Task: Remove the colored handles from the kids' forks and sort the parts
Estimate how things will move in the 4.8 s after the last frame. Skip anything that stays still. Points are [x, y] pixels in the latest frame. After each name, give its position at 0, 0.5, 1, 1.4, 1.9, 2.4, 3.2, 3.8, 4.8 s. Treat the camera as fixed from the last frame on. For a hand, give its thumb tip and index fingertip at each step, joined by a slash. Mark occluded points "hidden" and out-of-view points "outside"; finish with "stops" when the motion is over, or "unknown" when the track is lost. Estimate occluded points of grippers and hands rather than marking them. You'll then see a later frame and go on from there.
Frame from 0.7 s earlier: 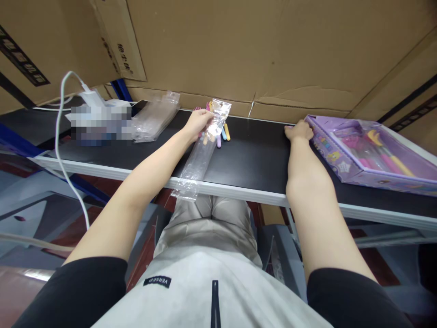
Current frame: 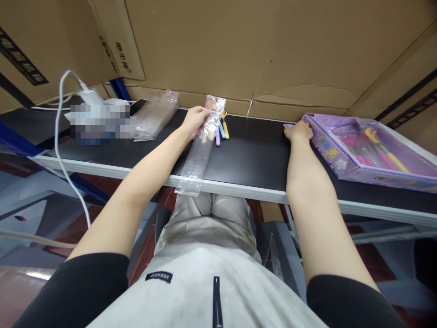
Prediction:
clear plastic sleeve: [202, 146] [202, 144] [203, 147] [222, 113] [192, 66] [157, 113] [160, 111] [160, 111] [156, 116]
left hand: [208, 114]/[207, 115] [208, 109]/[206, 114] [216, 107]/[214, 114] [230, 131]/[227, 103] [206, 85]/[196, 54] [158, 108]/[149, 98] [177, 121]/[161, 112] [181, 125]/[163, 113] [197, 105]/[198, 109]
right hand: [284, 129]/[298, 125] [253, 105]/[255, 87] [230, 112]/[223, 106] [248, 99]/[247, 92] [256, 96]/[261, 75] [266, 124]/[265, 114] [264, 126]/[264, 117] [265, 126]/[264, 118] [265, 125]/[261, 123]

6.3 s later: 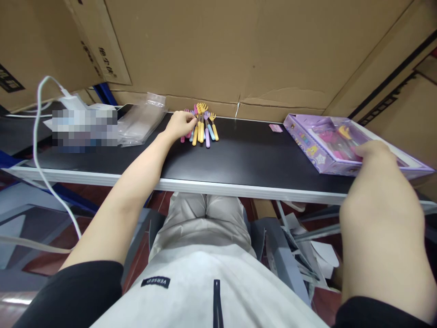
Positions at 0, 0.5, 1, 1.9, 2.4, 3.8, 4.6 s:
clear plastic sleeve: hidden hidden hidden [256, 113] [250, 116] [247, 119] [251, 118]
yellow hand-shaped fork: hidden hidden hidden [251, 115] [245, 119] [241, 121] [237, 121]
small purple label card: hidden hidden hidden [292, 97] [288, 108] [284, 117] [289, 113]
left hand: [195, 121]/[192, 130] [196, 120]/[193, 130] [200, 120]/[199, 126] [219, 131]/[217, 131] [221, 130]/[219, 131] [213, 126]/[212, 126] [212, 128]/[209, 128]

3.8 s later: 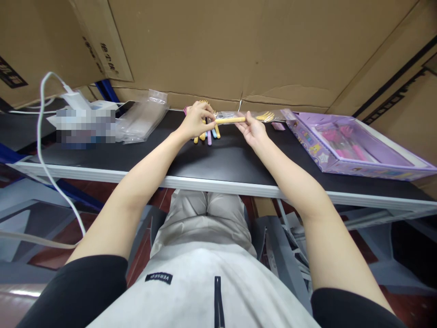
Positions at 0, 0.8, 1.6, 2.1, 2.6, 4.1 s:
clear plastic sleeve: [250, 117] [253, 115] [269, 112] [260, 116] [255, 119] [221, 151]
yellow hand-shaped fork: [243, 118] [240, 119] [209, 108] [212, 120] [213, 120] hidden
small purple label card: [287, 115] [292, 110] hidden hidden hidden [217, 112]
left hand: [214, 124]/[214, 123] [214, 125]/[211, 126] [207, 116]/[204, 117] [215, 134]/[215, 133] [221, 142]/[224, 133] [214, 121]/[211, 125]
right hand: [248, 104]/[245, 112] [271, 97]/[257, 105] [302, 106]/[287, 102] [294, 99]/[279, 103] [289, 100]/[274, 104] [216, 131]/[219, 132]

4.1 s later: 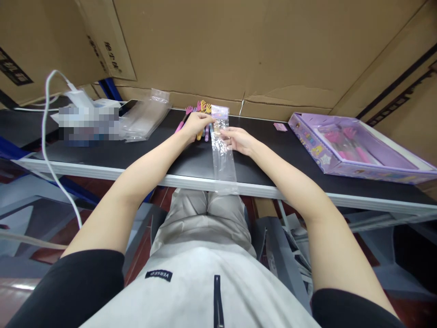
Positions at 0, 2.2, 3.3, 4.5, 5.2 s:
clear plastic sleeve: [223, 151] [201, 146] [201, 148] [201, 145] [198, 145]
small purple label card: [219, 112] [282, 121] [279, 125] hidden [280, 126]
left hand: [216, 121]/[212, 125] [207, 116]/[207, 118] [207, 118]/[208, 120] [205, 114]/[203, 115] [201, 112]/[199, 113]
right hand: [218, 131]/[221, 132] [292, 121]/[290, 118] [275, 129]/[291, 123] [271, 120]/[282, 111] [214, 119]/[211, 97]

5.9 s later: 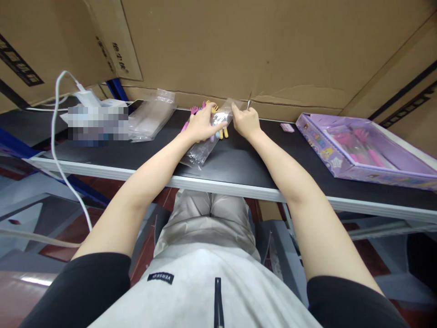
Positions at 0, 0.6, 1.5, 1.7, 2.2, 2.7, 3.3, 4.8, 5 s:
clear plastic sleeve: [211, 135] [225, 105] [155, 111] [156, 112] [156, 115] stops
clear plastic sleeve: [367, 146] [367, 146] [367, 146] [367, 146] [367, 146] [367, 146] hidden [382, 107] [395, 51]
pink hand-shaped fork: [369, 148] [369, 148] [369, 148] [369, 148] [369, 148] [369, 148] hidden [383, 113] [391, 64]
left hand: [224, 126]/[219, 111] [219, 125]/[227, 106] [163, 119]/[157, 110] [163, 121]/[156, 111] [178, 114]/[169, 101] [197, 112]/[198, 118] [204, 116]/[204, 123] [206, 119]/[207, 125] [209, 118]/[208, 126]
right hand: [235, 116]/[231, 104] [243, 107]/[245, 93] [243, 124]/[243, 125] [244, 125]/[244, 126] [247, 130]/[246, 127] [253, 133]/[250, 130] [344, 104]/[347, 113] [372, 117]/[402, 114] [374, 97]/[381, 82]

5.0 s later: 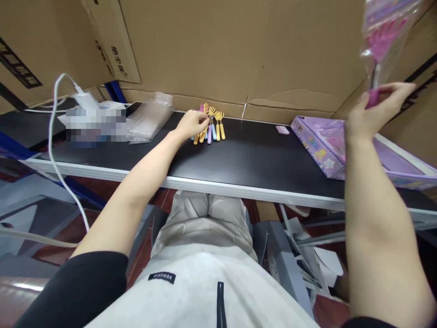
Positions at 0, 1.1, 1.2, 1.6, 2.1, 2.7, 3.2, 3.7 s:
clear plastic sleeve: [380, 59] [261, 121] [261, 122] [261, 122] [253, 117] [254, 116] [258, 122] [261, 119]
pink hand-shaped fork: [376, 71] [255, 124] [255, 125] [255, 124] [249, 118] [241, 116] [235, 118] [240, 125]
left hand: [207, 121]/[206, 128] [233, 140]/[231, 134] [232, 137]/[231, 135] [235, 134]/[230, 132] [228, 119]/[221, 123] [212, 112]/[216, 113] [208, 105]/[209, 111] [224, 134]/[213, 138]
right hand: [363, 102]/[369, 87] [246, 118]/[250, 117] [248, 117]/[251, 116] [256, 108]/[251, 115] [266, 105]/[255, 110] [270, 111]/[262, 112] [276, 121]/[276, 115] [279, 114]/[275, 110]

